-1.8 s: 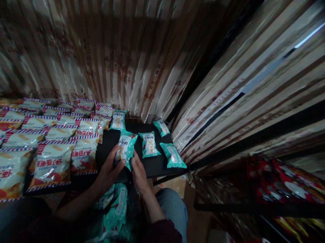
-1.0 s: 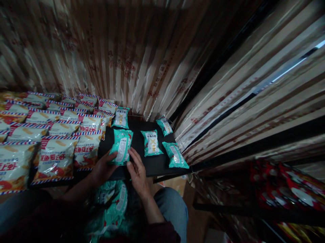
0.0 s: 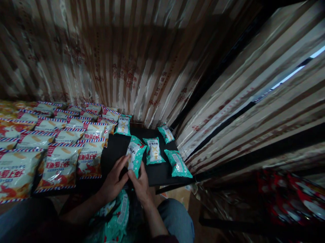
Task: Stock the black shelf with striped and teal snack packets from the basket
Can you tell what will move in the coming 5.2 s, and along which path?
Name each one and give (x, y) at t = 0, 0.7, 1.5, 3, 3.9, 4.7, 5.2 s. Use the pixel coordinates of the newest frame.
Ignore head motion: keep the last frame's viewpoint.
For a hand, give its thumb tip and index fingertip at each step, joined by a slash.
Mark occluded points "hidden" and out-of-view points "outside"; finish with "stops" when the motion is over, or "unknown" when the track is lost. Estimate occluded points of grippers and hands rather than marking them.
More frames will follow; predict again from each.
teal snack packet: (135, 155) (132, 153) (129, 136) (124, 131) (123, 135) (123, 135) (124, 132)
left hand: (128, 171)/(129, 156) (125, 162)/(123, 151) (123, 151)/(125, 140) (121, 147)/(123, 138) (117, 148)/(119, 139) (117, 147)/(118, 140) (121, 154)/(126, 143)
right hand: (131, 170)/(135, 156) (136, 163)/(136, 155) (131, 142)/(132, 138) (126, 133)/(130, 130) (118, 112)/(118, 110) (116, 105)/(116, 107) (136, 122)/(136, 122)

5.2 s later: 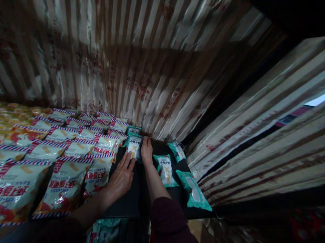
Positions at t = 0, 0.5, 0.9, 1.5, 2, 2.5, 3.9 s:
teal snack packet: hidden hidden hidden hidden hidden (122, 242) outside
left hand: (129, 172)/(136, 159) (129, 170)/(133, 157) (129, 170)/(133, 157) (134, 197)/(143, 185) outside outside/(119, 236) outside
right hand: (147, 137)/(146, 136) (139, 139)/(139, 138) (139, 139)/(138, 139) (140, 163)/(140, 158) (134, 230)/(127, 223) outside/(126, 226) outside/(133, 241)

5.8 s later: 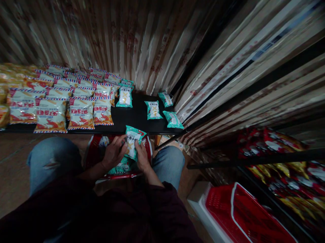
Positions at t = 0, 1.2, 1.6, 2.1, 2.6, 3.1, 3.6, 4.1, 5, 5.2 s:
teal snack packet: (134, 142) (129, 125) (133, 113) (128, 104) (126, 101) stops
left hand: (127, 144)/(127, 136) (124, 124)/(124, 121) (127, 113)/(124, 106) (127, 111)/(124, 101) (126, 109)/(125, 101) (126, 110)/(125, 100) (126, 111)/(125, 99) (125, 111)/(125, 97) (127, 113)/(129, 99) (128, 118)/(132, 107)
right hand: (136, 141)/(133, 138) (133, 128)/(133, 126) (135, 114)/(133, 115) (131, 105)/(132, 104) (130, 103)/(130, 102) (128, 103)/(130, 102) (130, 98)/(133, 96) (134, 93)/(134, 93) (140, 96)/(138, 95) (141, 107)/(139, 105)

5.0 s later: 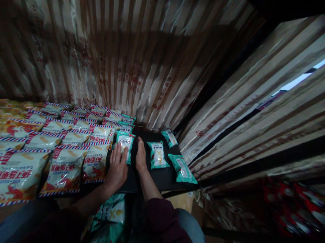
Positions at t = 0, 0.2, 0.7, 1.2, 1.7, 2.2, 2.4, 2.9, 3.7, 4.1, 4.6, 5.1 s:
teal snack packet: hidden hidden hidden hidden hidden hidden hidden hidden (106, 234) (116, 225) (122, 203) (128, 199)
left hand: (124, 164)/(128, 148) (124, 171)/(131, 157) (121, 172)/(127, 159) (121, 162)/(126, 150) (121, 162)/(126, 148) (123, 169)/(129, 154) (127, 184)/(133, 168) (119, 226)/(132, 207) unknown
right hand: (141, 142)/(138, 137) (142, 157)/(139, 150) (132, 158)/(135, 151) (128, 154)/(130, 147) (128, 146)/(130, 141) (130, 155)/(131, 149) (133, 168)/(130, 160) (128, 207)/(122, 203) (113, 230)/(113, 215) (125, 216)/(124, 212) (142, 203)/(135, 195) (145, 196)/(144, 187)

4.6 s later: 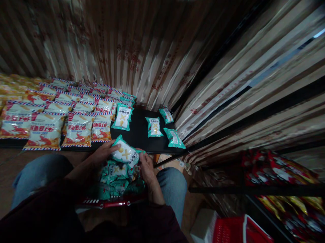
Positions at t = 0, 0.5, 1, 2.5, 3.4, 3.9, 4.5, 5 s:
teal snack packet: (125, 153) (130, 151) (131, 159) (136, 140) (122, 140) (124, 139) (129, 133) (125, 126)
left hand: (122, 145)/(123, 145) (119, 145)/(124, 144) (130, 156)/(131, 154) (125, 146)/(126, 140) (121, 149)/(121, 144) (117, 137)/(124, 133) (121, 140)/(121, 130) (117, 135)/(120, 126)
right hand: (140, 153)/(135, 151) (143, 151)/(142, 147) (142, 146)/(138, 146) (136, 145)/(137, 141) (127, 152)/(127, 143) (120, 152)/(130, 137) (130, 140)/(130, 133) (125, 132)/(130, 125)

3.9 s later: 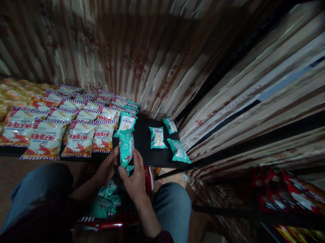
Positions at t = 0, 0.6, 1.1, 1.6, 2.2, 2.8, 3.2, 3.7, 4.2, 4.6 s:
teal snack packet: (126, 150) (131, 144) (127, 136) (126, 135) (127, 136) (127, 138) (127, 139) (127, 138) (124, 137) (123, 137)
left hand: (119, 150)/(126, 144) (122, 153)/(124, 142) (119, 147)/(122, 137) (119, 146)/(122, 136) (124, 146)/(129, 135) (125, 143)/(128, 131) (126, 142)/(129, 130) (127, 143)/(129, 130) (127, 155)/(133, 145) (126, 190)/(133, 187)
right hand: (121, 167)/(133, 150) (132, 153)/(133, 145) (128, 143)/(132, 136) (127, 141)/(131, 135) (132, 137)/(136, 133) (136, 127)/(132, 124) (141, 120)/(136, 118) (144, 123)/(137, 121) (147, 148)/(140, 145) (130, 178)/(127, 178)

